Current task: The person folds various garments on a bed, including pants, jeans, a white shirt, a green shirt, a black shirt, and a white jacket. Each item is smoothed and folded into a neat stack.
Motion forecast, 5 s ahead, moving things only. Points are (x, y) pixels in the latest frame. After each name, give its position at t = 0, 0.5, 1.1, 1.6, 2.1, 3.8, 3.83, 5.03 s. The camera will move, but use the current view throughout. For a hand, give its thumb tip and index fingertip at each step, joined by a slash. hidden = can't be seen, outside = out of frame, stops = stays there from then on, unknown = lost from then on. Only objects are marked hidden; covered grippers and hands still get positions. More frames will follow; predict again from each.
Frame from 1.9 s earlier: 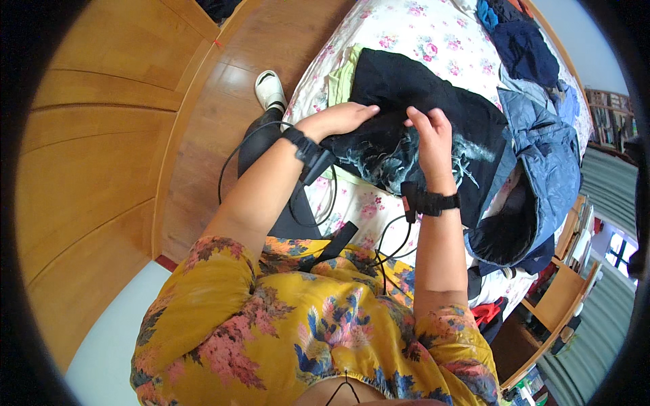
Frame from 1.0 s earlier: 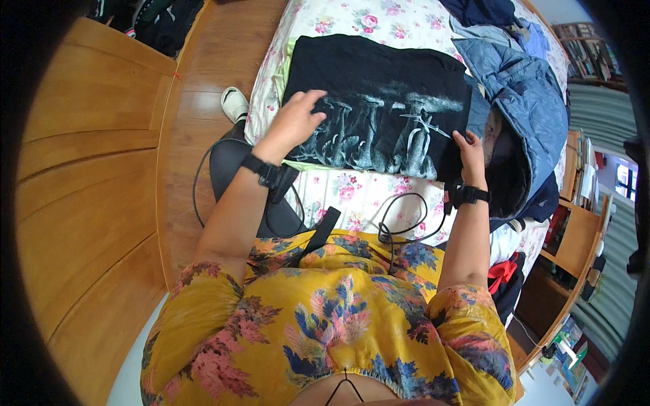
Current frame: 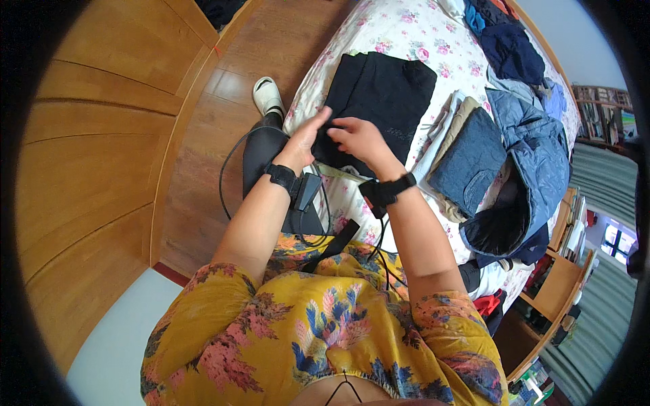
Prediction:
black printed T-shirt: (378, 107) (370, 113) (364, 109) stops
blue padded jacket: (533, 162) (533, 162) (544, 169) (568, 315) (517, 323) stops
plain white T-shirt: hidden hidden hidden hidden hidden (533, 245) (533, 249) (452, 249)
white polo with striped trim: hidden hidden hidden hidden hidden (536, 230) (537, 232) (467, 189)
left hand: (326, 111)/(334, 116) (324, 140)/(314, 116) (337, 165)/(349, 132) (330, 158)/(341, 127) (352, 148)/(353, 125) unknown
right hand: (338, 133)/(344, 123) (388, 160)/(397, 160) (525, 204)/(516, 196) (552, 376)/(556, 371) (513, 277)/(513, 271) (538, 256)/(538, 254) (543, 261)/(543, 259) (453, 256)/(476, 246)

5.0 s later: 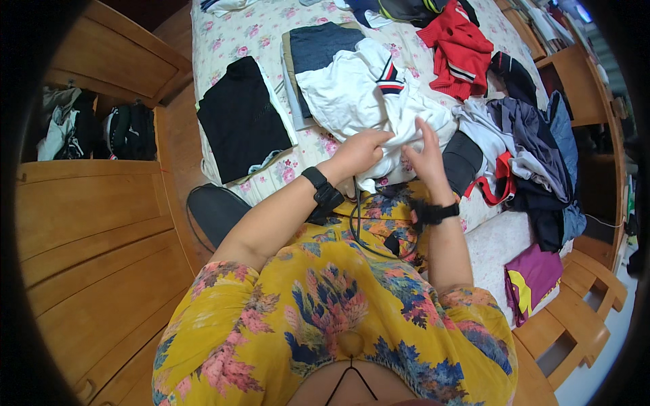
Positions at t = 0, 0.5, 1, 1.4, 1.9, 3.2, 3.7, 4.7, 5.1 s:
plain white T-shirt: (391, 142) (385, 141) (390, 114) (291, 65) (205, 63) (254, 158) (261, 155) stops
white polo with striped trim: (350, 86) (356, 117) stops
left hand: (379, 148)/(392, 135) (363, 144)/(381, 127) (327, 139)/(333, 121) (177, 22)/(192, 14) (91, 66)/(99, 56) (216, 157)/(215, 142) (226, 125)/(229, 108) (256, 206)/(254, 181) (249, 194)/(248, 186)
right hand: (405, 147)/(418, 117) (424, 136)/(414, 121) (436, 89)/(431, 72) outside outside (319, 188)/(320, 177) (279, 124)/(273, 106) (293, 195)/(284, 178) (304, 168)/(303, 163)

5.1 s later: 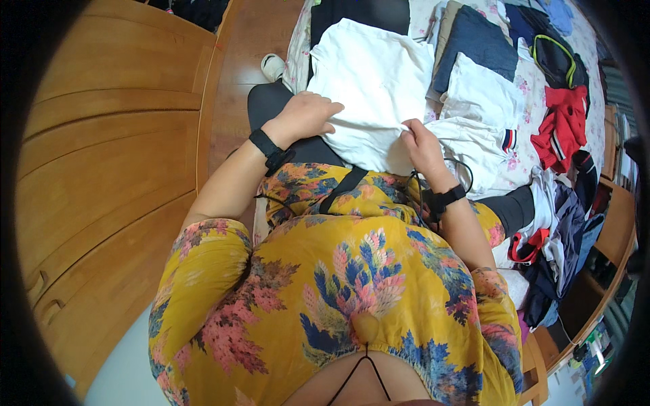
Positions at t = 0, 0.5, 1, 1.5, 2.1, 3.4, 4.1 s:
plain white T-shirt: (371, 93) (392, 151) (381, 153) (303, 85) (456, 44) (396, 12) (329, 14)
left hand: (330, 122)/(334, 113) (333, 55)/(343, 52) (315, 53)/(327, 49) (331, 80)/(336, 75) (360, 50)/(349, 39) (351, 59)/(340, 55) (352, 59)/(344, 50)
right hand: (403, 133)/(403, 127) (435, 95)/(434, 91) (432, 101)/(434, 91) (376, 111)/(364, 85) (508, 62)/(508, 58) (465, 64)/(465, 50) (391, 81)/(408, 67)

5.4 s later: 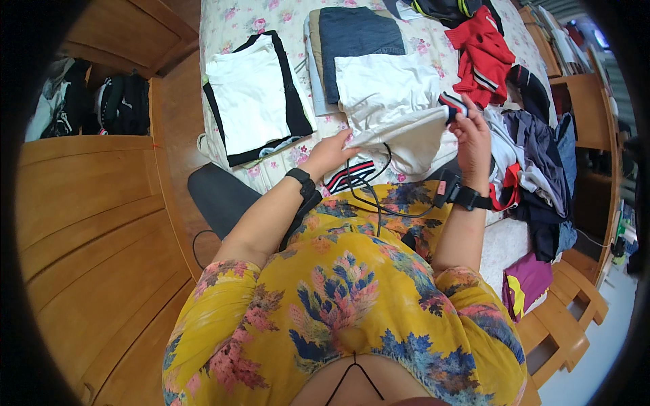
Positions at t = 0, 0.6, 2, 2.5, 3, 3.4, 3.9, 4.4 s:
white polo with striped trim: (396, 117) (378, 206) (198, 119) (233, 196) (275, 161) (246, 167) (286, 193) (354, 153)
left hand: (358, 149)/(351, 134) (371, 129)/(380, 118) unknown
right hand: (460, 116)/(460, 111) (404, 141)/(404, 58) unknown

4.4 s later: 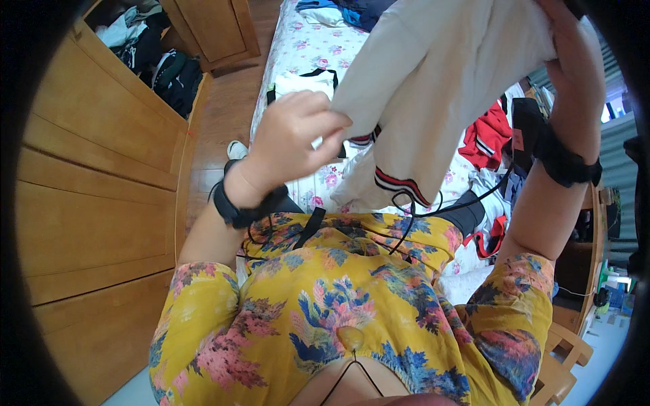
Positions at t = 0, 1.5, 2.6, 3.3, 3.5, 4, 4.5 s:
white polo with striped trim: (437, 86) (379, 65) (382, 87) (485, 312) (329, 193) (427, 267) (417, 257)
left hand: (340, 135)/(343, 128) outside (196, 120)/(198, 100) (341, 246)/(344, 215) (440, 296)/(430, 249) (363, 321)/(398, 274) (354, 256)/(372, 245)

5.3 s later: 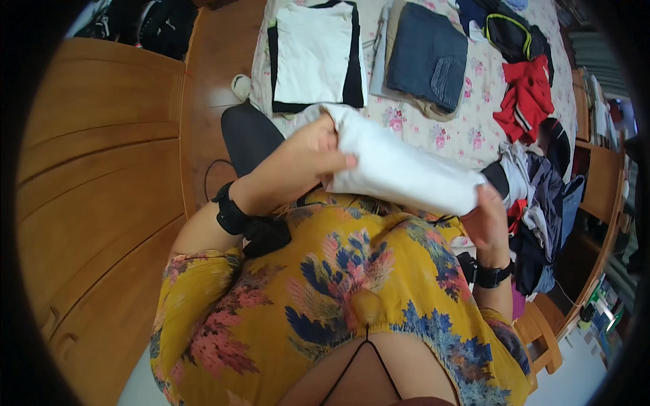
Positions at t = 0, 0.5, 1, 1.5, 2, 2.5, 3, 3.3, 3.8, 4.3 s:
white polo with striped trim: (396, 162) outside outside (308, 64) (306, 84) stops

